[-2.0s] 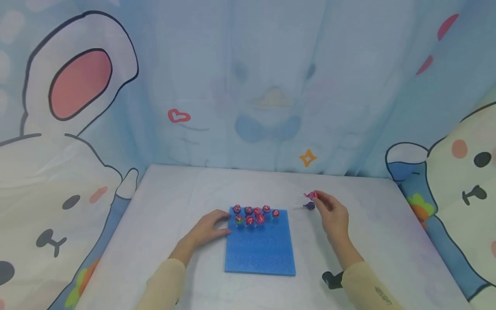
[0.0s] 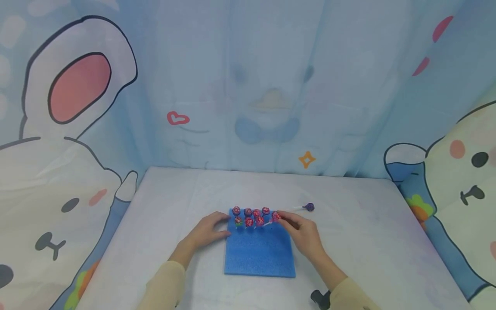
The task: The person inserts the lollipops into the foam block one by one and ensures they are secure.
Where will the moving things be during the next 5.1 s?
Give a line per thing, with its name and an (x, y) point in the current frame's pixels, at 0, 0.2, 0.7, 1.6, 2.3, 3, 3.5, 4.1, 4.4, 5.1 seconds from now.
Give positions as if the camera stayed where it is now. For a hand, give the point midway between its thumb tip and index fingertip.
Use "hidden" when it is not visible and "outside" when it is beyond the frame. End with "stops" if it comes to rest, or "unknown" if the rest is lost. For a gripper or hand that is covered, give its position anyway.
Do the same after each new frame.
right hand: (291, 215) (289, 216) (286, 218) (283, 218) (281, 219) (282, 219) (303, 207) (326, 202) stops

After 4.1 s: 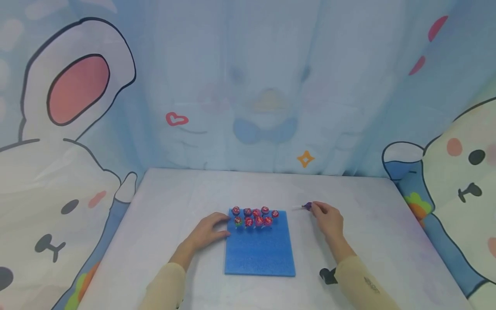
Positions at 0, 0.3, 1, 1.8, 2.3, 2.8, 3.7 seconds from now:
purple wrapped lollipop: (308, 206) (308, 206) (308, 206) (309, 206) (303, 206) (294, 210) (278, 222)
right hand: (325, 202) (330, 202) (327, 200) (324, 200) (316, 203) (306, 207) (289, 220)

